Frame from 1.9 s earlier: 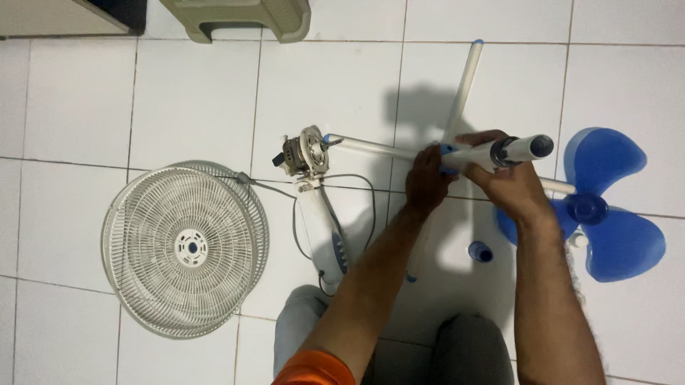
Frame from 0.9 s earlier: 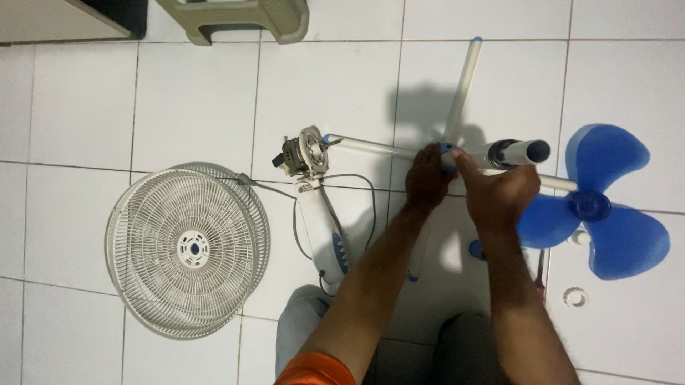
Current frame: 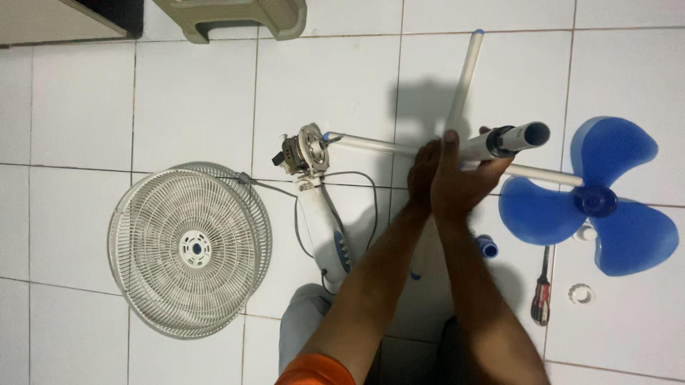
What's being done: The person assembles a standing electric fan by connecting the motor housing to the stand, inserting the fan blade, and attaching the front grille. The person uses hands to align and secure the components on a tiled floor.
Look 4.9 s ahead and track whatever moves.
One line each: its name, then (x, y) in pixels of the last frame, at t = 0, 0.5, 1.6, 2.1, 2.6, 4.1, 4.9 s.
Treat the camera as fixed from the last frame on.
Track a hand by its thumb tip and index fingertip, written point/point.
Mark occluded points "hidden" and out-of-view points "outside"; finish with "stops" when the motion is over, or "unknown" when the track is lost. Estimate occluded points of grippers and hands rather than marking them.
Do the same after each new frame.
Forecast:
thick white pole tube with black threaded end: (475, 148) (484, 150) (495, 154) (490, 160) (483, 158) (556, 181) (513, 318)
thin white inner pole tube: (526, 137) (542, 138) (564, 144) (561, 163) (542, 155) outside outside
left hand: (453, 164)/(443, 142) (462, 175)/(442, 142) (460, 173)/(439, 142) (459, 175)/(439, 141) (458, 175)/(440, 143) (449, 214)/(441, 156) (429, 321)/(410, 292)
right hand: (452, 136)/(497, 134) (463, 148)/(474, 147) (472, 153)/(497, 162) (478, 173)/(485, 151) (466, 161)/(474, 146) (528, 197)/(532, 179) outside

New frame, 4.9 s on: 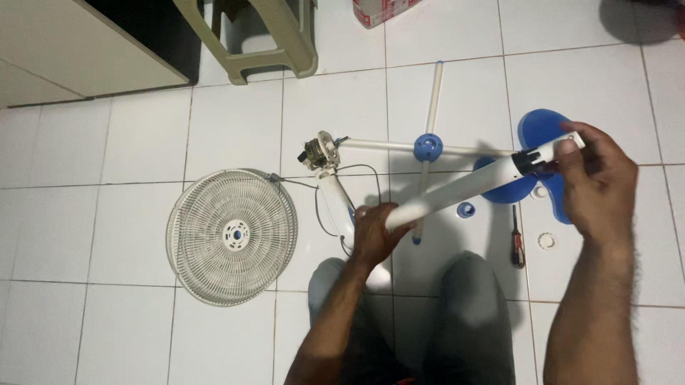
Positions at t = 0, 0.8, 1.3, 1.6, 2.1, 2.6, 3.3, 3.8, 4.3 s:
thick white pole tube with black threaded end: (460, 190) (498, 203) (558, 214) (614, 209) (532, 277) (522, 273) (444, 224) (405, 213) (401, 210)
thin white inner pole tube: (562, 145) (459, 216) (416, 246) (390, 233) (387, 224) (396, 217) (388, 217) stops
left hand: (413, 227)/(398, 210) (435, 243)/(417, 214) (412, 265)/(397, 262) (381, 260)/(375, 266) (388, 249)/(395, 260) (398, 239)/(398, 242) (399, 240)/(388, 246) stops
right hand: (560, 138)/(562, 126) (589, 168)/(587, 161) (661, 196)/(654, 189) outside/(681, 260) (605, 334)/(588, 333) (569, 332)/(552, 330) (459, 271)/(454, 271) (412, 254)/(421, 252) (402, 253)/(411, 255)

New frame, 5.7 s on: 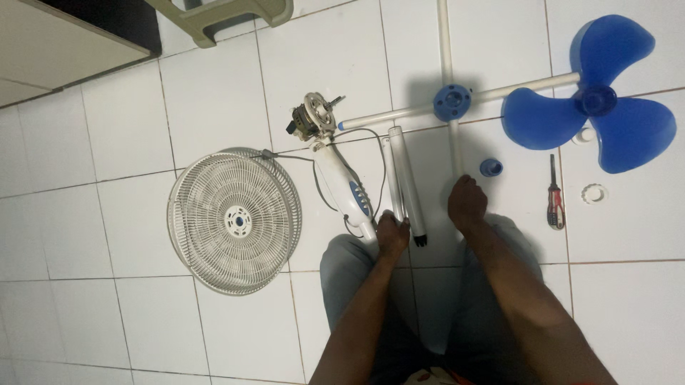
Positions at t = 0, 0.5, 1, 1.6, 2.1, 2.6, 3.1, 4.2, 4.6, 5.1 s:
thick white pole tube with black threaded end: (409, 185) (405, 184) (442, 182) (567, 215) (456, 239) (412, 228) (338, 189) (354, 181) (346, 189) (373, 204)
thin white inner pole tube: (394, 188) (393, 189) (378, 171) (372, 172) (558, 193) (465, 213) (541, 263) (476, 337) (486, 306) (484, 293)
left hand: (406, 218)/(394, 217) (406, 221)/(396, 220) (392, 210)/(393, 204) (359, 226)/(379, 224) (443, 311)/(439, 253) (430, 311)/(447, 278) (370, 204)/(379, 214) (392, 195)/(396, 199) (379, 193)/(382, 197) (401, 206)/(409, 217)
right hand: (460, 188)/(467, 182) (404, 200)/(419, 197) (450, 206)/(457, 196) (584, 247)/(608, 234) (493, 258)/(444, 252) (463, 275)/(460, 249) (553, 289)/(531, 291) (495, 329)/(466, 270) (541, 311)/(498, 294) (492, 305)/(492, 273)

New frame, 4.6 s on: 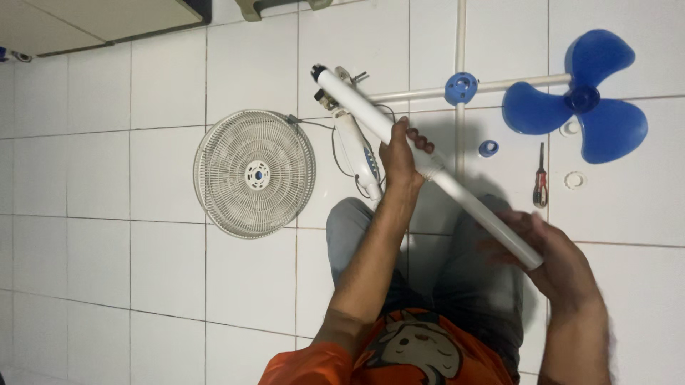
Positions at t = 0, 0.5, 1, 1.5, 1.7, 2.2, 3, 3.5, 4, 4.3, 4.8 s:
thick white pole tube with black threaded end: (375, 120) (397, 134) (455, 180) (469, 203) (476, 199) (501, 214) (514, 206) (533, 193) (504, 186) (481, 191) (473, 192)
thin white inner pole tube: (487, 219) (488, 200) hidden hidden hidden hidden hidden hidden (392, 141) (382, 132) (384, 127)
left hand: (406, 119)/(407, 126) (424, 130)/(430, 142) (365, 138)/(386, 133) (411, 169)/(418, 170) (412, 170)/(428, 174) (450, 193)/(463, 196) (437, 188)/(458, 196) (411, 165)/(430, 169) (385, 137)/(395, 141) (368, 124)/(378, 130) (367, 119)/(372, 108)
right hand: (535, 216)/(499, 212) (495, 205)/(497, 187) (509, 212)/(517, 212) (500, 218)/(539, 200) (514, 213)/(537, 200) (529, 214)/(561, 205) (567, 206)/(572, 217) (635, 223)/(623, 235) (621, 224)/(622, 210) (538, 231)/(546, 222) (547, 230)/(537, 236)

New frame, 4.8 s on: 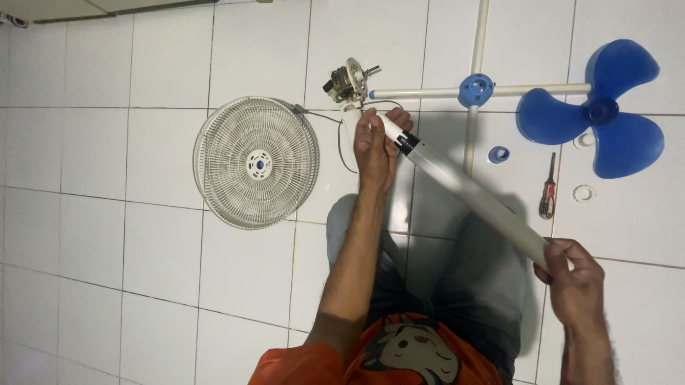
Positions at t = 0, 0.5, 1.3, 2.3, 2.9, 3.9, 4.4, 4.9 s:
thick white pole tube with black threaded end: (478, 200) (424, 198) (428, 178) (428, 172) (444, 146) (421, 240) (431, 239) (448, 190)
thin white inner pole tube: (390, 127) (376, 101) (454, 110) (455, 111) (469, 124) (479, 148) (469, 137) (456, 74)
blue plastic locking collar: (499, 155) (499, 155) (499, 155) (499, 155) (529, 106) (466, 170) (461, 163) (451, 109)
left hand: (373, 119)/(378, 107) (372, 113)/(397, 110) (439, 112)/(455, 128) (446, 119)/(459, 126) (463, 136)/(467, 136) (451, 155)/(453, 150) (444, 146)/(459, 150) (426, 99)/(454, 106)
right hand: (551, 242)/(540, 248) (467, 251)/(460, 250) (460, 105)/(459, 88) (528, 109)/(530, 108) (542, 126)/(550, 92) (475, 164)/(478, 142) (485, 157)/(470, 160) (452, 172)/(440, 179)

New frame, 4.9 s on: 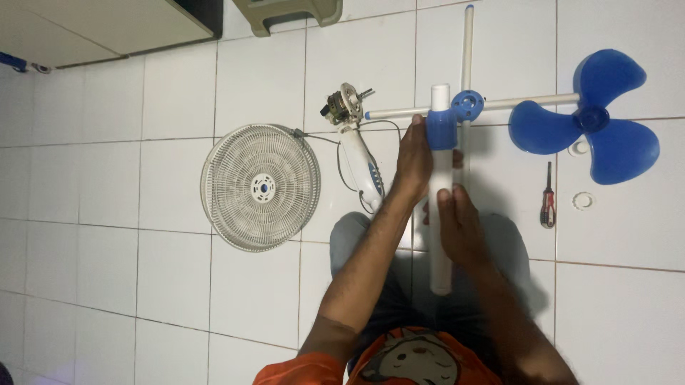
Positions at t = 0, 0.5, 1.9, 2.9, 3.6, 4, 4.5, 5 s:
thick white pole tube with black threaded end: (441, 209) (457, 209) (453, 202) (459, 204) (459, 210) (460, 207) (461, 215) (464, 208)
thin white inner pole tube: (441, 97) (457, 77) (500, 80) (523, 89) (527, 99) (524, 99) (528, 106) (526, 96)
blue plastic locking collar: (441, 129) (457, 111) (487, 113) (505, 123) (506, 134) (503, 134) (507, 140) (507, 130)
left hand: (415, 121)/(443, 127) (429, 105)/(439, 98) (452, 172)/(469, 203) (470, 184)/(475, 204) (466, 187)/(472, 213) (470, 190)/(472, 209) (468, 189)/(474, 216) (470, 180)/(477, 207)
right hand: (443, 190)/(432, 197) (465, 180)/(445, 196) (509, 132)/(504, 120) (501, 120)/(503, 113) (498, 128)/(497, 125) (497, 135)/(503, 129) (497, 138)/(502, 125) (501, 129)/(503, 124)

